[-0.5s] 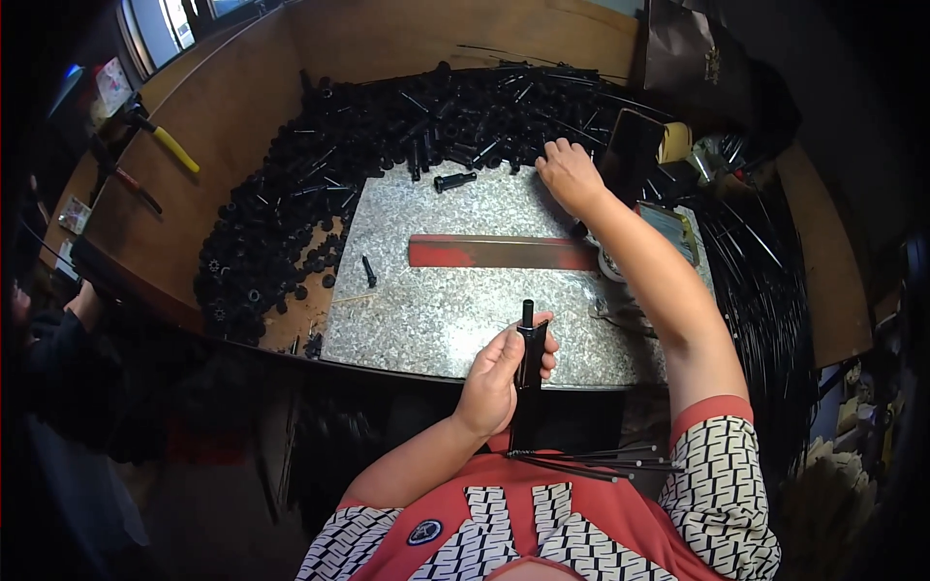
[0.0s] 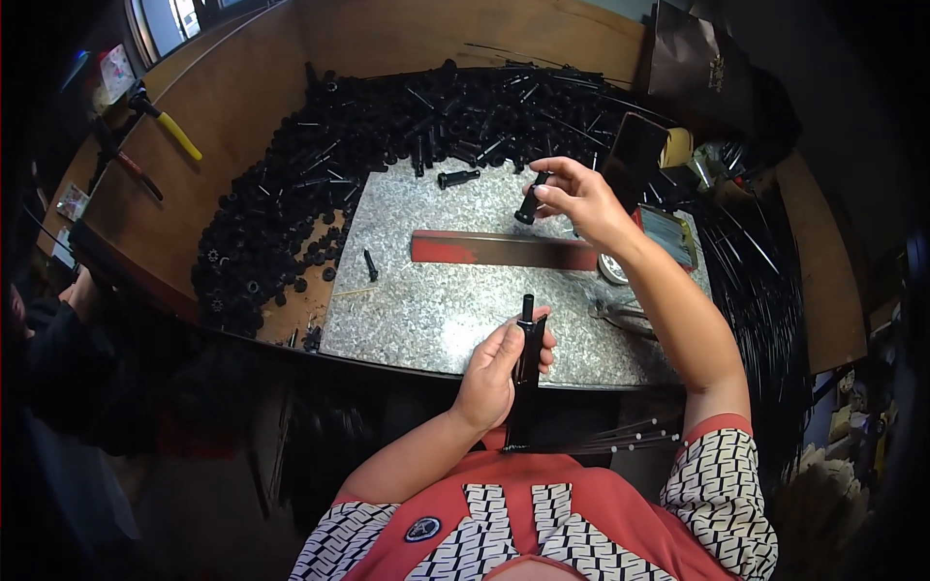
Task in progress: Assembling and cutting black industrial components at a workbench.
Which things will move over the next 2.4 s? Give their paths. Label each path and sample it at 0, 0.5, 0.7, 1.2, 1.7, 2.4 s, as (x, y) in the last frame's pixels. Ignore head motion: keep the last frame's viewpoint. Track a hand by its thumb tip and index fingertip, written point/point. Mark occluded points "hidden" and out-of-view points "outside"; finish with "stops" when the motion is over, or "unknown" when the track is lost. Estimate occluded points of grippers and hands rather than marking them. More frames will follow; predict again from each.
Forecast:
black plastic flanged sleeve: (532, 199) (547, 271) (541, 280) stops
left hand: (514, 325)/(543, 311) (523, 324)/(550, 312) (523, 323)/(552, 316) (523, 323)/(555, 330) stops
right hand: (537, 189)/(530, 170) (556, 256)/(540, 234) (547, 267)/(533, 242) (539, 289)/(522, 245) (530, 297)/(529, 259) (528, 295)/(527, 266)

